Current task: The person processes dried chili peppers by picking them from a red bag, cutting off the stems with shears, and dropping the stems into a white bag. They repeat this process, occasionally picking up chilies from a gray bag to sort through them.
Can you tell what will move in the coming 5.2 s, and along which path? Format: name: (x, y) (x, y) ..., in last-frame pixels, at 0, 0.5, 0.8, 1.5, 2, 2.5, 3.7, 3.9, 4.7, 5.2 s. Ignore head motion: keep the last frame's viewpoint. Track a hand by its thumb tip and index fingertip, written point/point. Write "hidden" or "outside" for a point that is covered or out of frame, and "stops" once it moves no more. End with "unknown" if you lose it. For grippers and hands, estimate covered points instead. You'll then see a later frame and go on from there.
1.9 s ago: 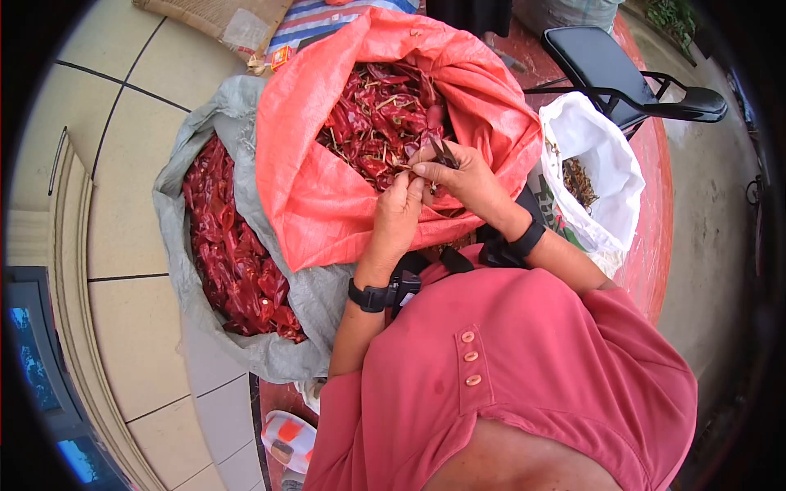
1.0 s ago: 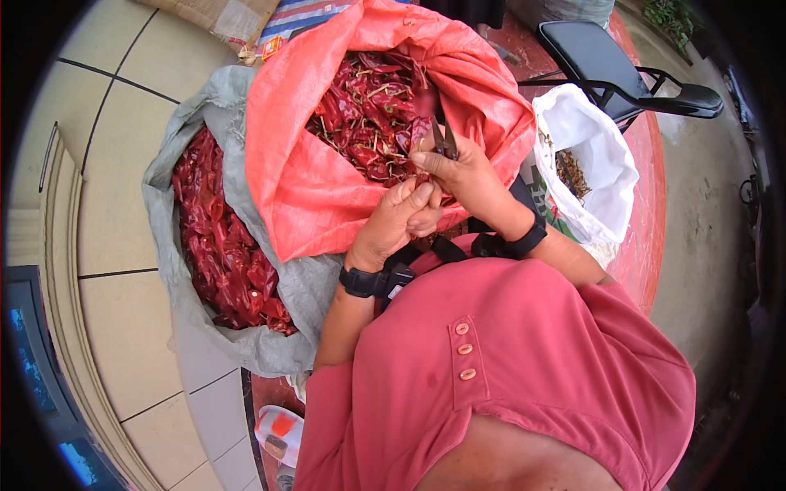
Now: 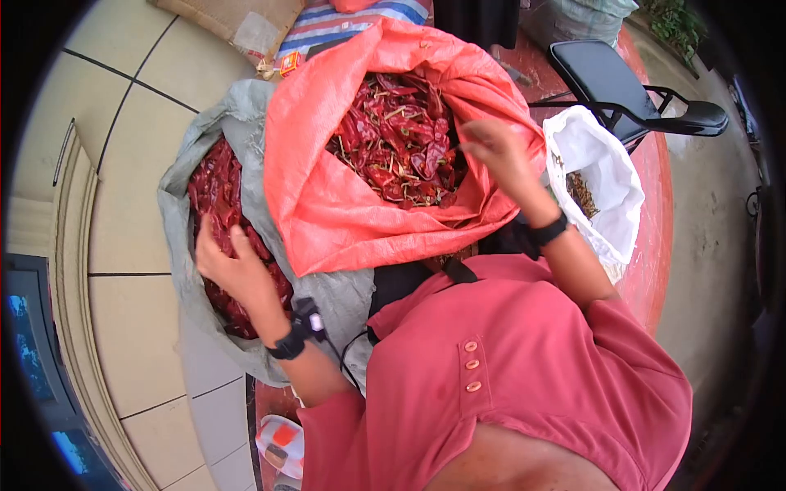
small blue-handled shears: (459, 134) (421, 131) (431, 142) (437, 163) (433, 161) (604, 127) (459, 170) (445, 179) (450, 142) (435, 181)
dried red chili pepper: hidden hidden (398, 149) (404, 180) (403, 188) (350, 233) hidden hidden hidden hidden
dried red chili pepper: hidden hidden hidden hidden hidden hidden (409, 147) (398, 147) (414, 167) (400, 182)
left hand: (237, 228)/(212, 216) (398, 200)/(401, 187) (404, 182)/(378, 148) (413, 182)/(410, 175) (418, 188)/(423, 186) (372, 218)/(353, 200) (422, 157)/(403, 128) (412, 157)/(404, 136) (420, 173)/(408, 151) (396, 170)/(401, 170)
right hand: (467, 145)/(467, 130) (415, 137)/(421, 131) (420, 146)/(423, 140) (409, 175)/(411, 174) (409, 170)/(409, 179) (586, 121)/(586, 116) (447, 143)/(446, 158) (430, 155)/(423, 171) (427, 151)/(421, 151) (412, 179)/(415, 175)

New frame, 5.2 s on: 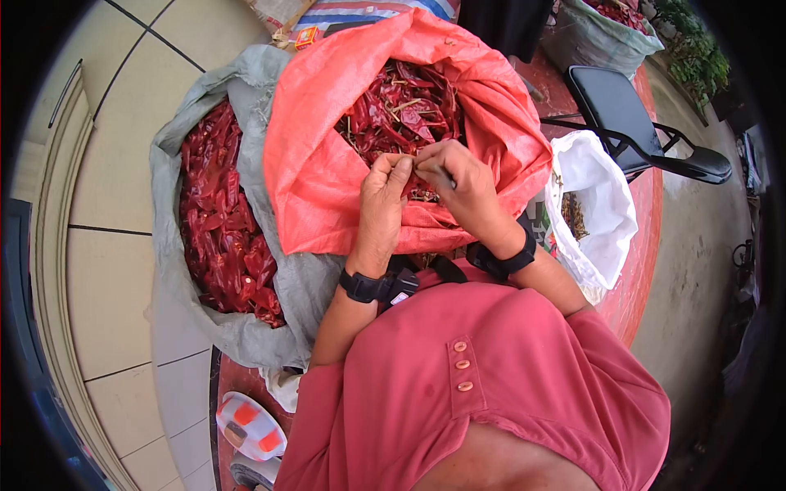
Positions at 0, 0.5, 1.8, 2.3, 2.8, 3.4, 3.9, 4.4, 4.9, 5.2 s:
small blue-handled shears: (446, 177) (460, 154) hidden (451, 183) (586, 178) hidden hidden (450, 166) (454, 149) (457, 163)
dried red chili pepper: hidden hidden (417, 180) (402, 184) (352, 197) hidden hidden hidden hidden hidden
dried red chili pepper: hidden hidden hidden hidden hidden hidden hidden (416, 164) (426, 165) (432, 167)
left hand: (407, 159)/(412, 161) (431, 177)/(432, 177) (375, 156)/(426, 151) (390, 168)/(404, 151) (360, 205)/(343, 178) (322, 217)/(325, 197) (410, 197)/(417, 186) (402, 136)/(419, 128) (431, 164)/(422, 145) (444, 175)/(436, 163)
right hand: (422, 171)/(427, 167) (433, 158)/(439, 159) (487, 184)/(487, 175) (428, 194)/(432, 193) (568, 165)/(571, 165) (439, 141)/(442, 124) (440, 142)/(440, 129) (433, 186)/(431, 171) (428, 155)/(425, 146) (436, 153)/(435, 145)

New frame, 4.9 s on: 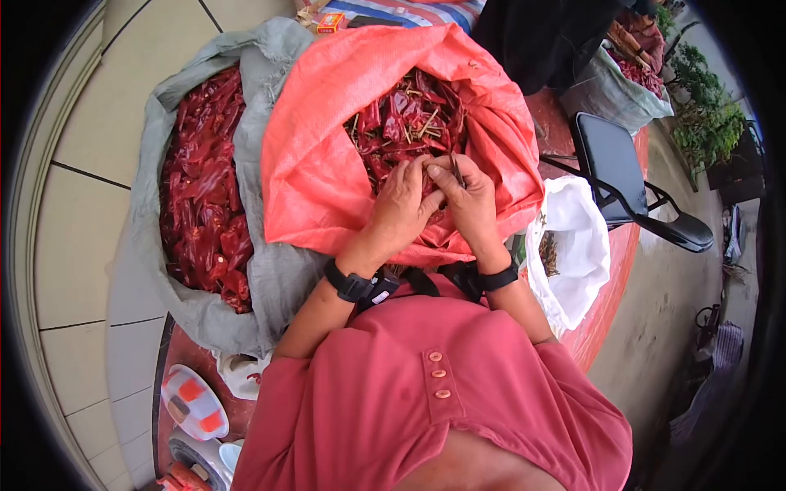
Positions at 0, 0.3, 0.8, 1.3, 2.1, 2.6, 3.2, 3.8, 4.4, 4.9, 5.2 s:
small blue-handled shears: (458, 173) (460, 188) (469, 180) (522, 200) (574, 222) (467, 167) (442, 191) (477, 174) (471, 181) (467, 181) (457, 187)
dried red chili pepper: hidden hidden hidden hidden hidden (426, 150) (432, 165) (438, 180) (429, 190) (420, 188) (420, 187)
left hand: (432, 182)/(428, 161) (443, 196)/(437, 182) (438, 196)/(436, 188) (212, 183)/(176, 168) (393, 131)/(401, 124) (429, 157)/(426, 146) (429, 179)/(437, 167) (435, 184)/(439, 190) (420, 175)/(413, 200) (411, 171)/(412, 196) (404, 171)/(409, 192)
right hand: (431, 173)/(430, 164) (441, 173)/(442, 165) (453, 166)/(445, 167) (593, 231)/(590, 220) (571, 221)/(568, 214) (443, 161)/(447, 143) (434, 175)/(437, 167) (458, 165)/(453, 170) (449, 179)/(446, 183) (446, 176)/(441, 178) (442, 177)/(440, 182)

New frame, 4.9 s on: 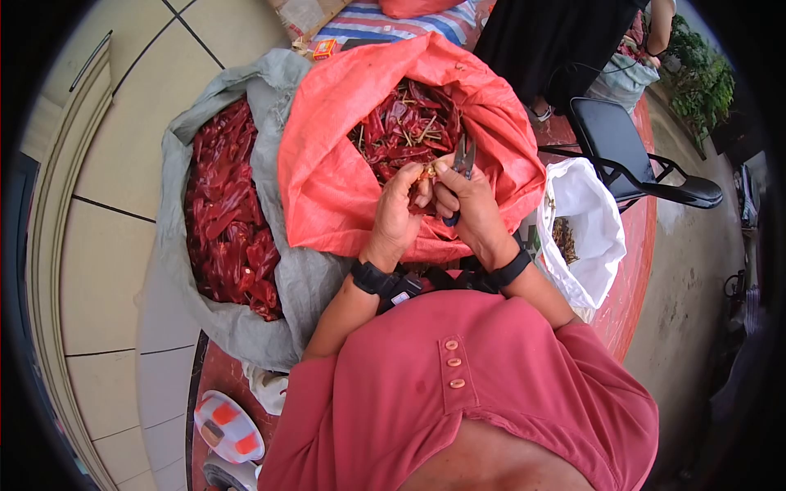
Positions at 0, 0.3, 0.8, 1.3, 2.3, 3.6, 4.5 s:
small blue-handled shears: (462, 166) (455, 174) (469, 169) (615, 171) (446, 196) (459, 179) (537, 194)
dried red chili pepper: hidden hidden hidden hidden (416, 180) (425, 199) hidden
left hand: (412, 166)/(416, 188) (406, 168)/(413, 185) (416, 174)/(427, 171) (311, 181)/(322, 172) (426, 178)/(432, 170) (434, 199)/(429, 188) (419, 161)/(417, 147)
right hand: (443, 165)/(438, 167) (440, 167)/(439, 172) (449, 166)/(447, 168) (604, 162)/(608, 150) (433, 202)/(425, 199) (448, 166)/(440, 175) (527, 190)/(530, 184)

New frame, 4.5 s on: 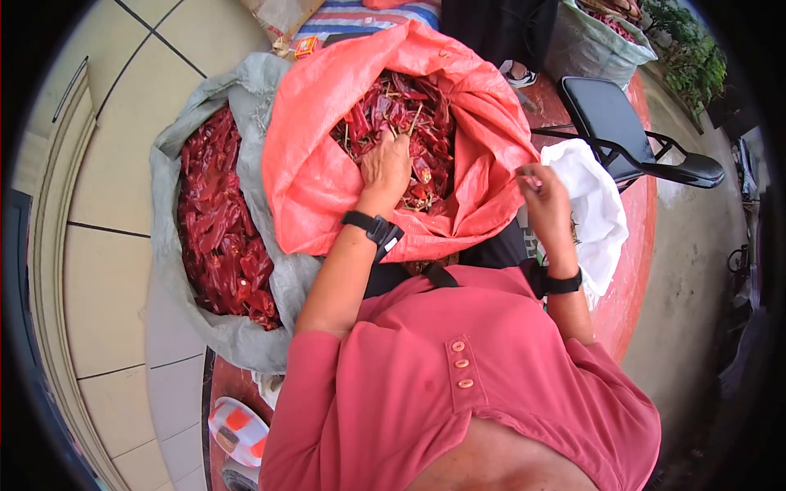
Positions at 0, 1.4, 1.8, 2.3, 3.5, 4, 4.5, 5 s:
small blue-handled shears: (532, 183) (467, 162) (445, 184) (455, 175) (471, 205) (471, 169) (459, 171) (445, 189)
dried red chili pepper: hidden (415, 169) (423, 192) (419, 208) hidden hidden hidden hidden
dried red chili pepper: hidden hidden hidden hidden hidden (411, 164) (408, 180) (415, 185)
left hand: (407, 156)/(404, 142) (428, 179)/(405, 148) (440, 196)/(429, 181) (436, 214)/(437, 196) (396, 168)/(394, 155) (384, 171)/(386, 165) (415, 188)/(406, 163) (430, 188)/(430, 179)
right hand: (521, 180)/(524, 173) (440, 161)/(439, 151) (432, 176)/(428, 167) (440, 168)/(429, 178) (470, 209)/(467, 200) (445, 170)/(438, 166) (433, 173)/(424, 170) (437, 188)/(428, 170)

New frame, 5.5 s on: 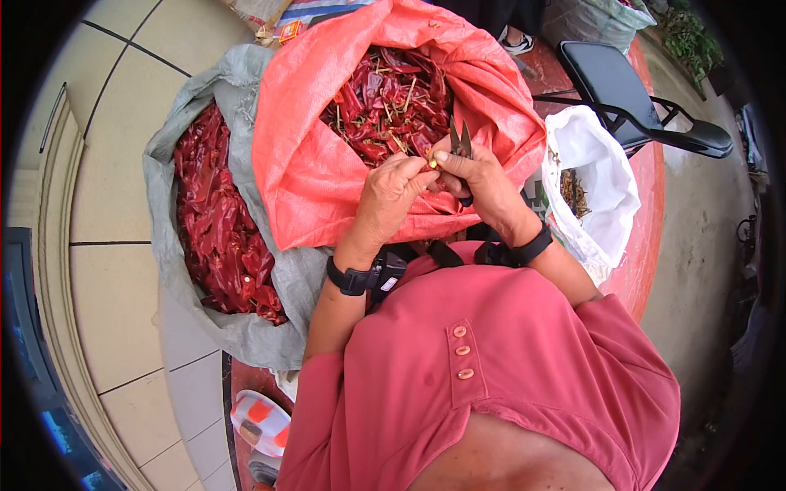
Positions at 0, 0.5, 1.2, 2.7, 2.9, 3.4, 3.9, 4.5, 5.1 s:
small blue-handled shears: (462, 150) (488, 148) (526, 147) (426, 138) (439, 137) (453, 139) (455, 146) (464, 143) (468, 143)
dried red chili pepper: hidden hidden hidden hidden (420, 146) (413, 151) (390, 152) hidden hidden
pale chili stem: (434, 162) (467, 132) hidden hidden hidden hidden hidden hidden hidden
left hand: (430, 175)/(426, 169) (419, 182)/(419, 170) (348, 180)/(352, 158) (234, 202)/(225, 184) (366, 181)/(369, 164) (404, 160)/(405, 143) (383, 175)/(385, 160) (341, 153)/(344, 126) (350, 112)/(355, 99)
right hand: (440, 155)/(436, 159) (474, 128)/(469, 133) (521, 148)/(518, 136) (428, 146)/(431, 136) (424, 148)/(424, 138) (427, 149)/(426, 140) (424, 156)/(421, 146) (438, 143)/(432, 148) (446, 144)/(441, 147)

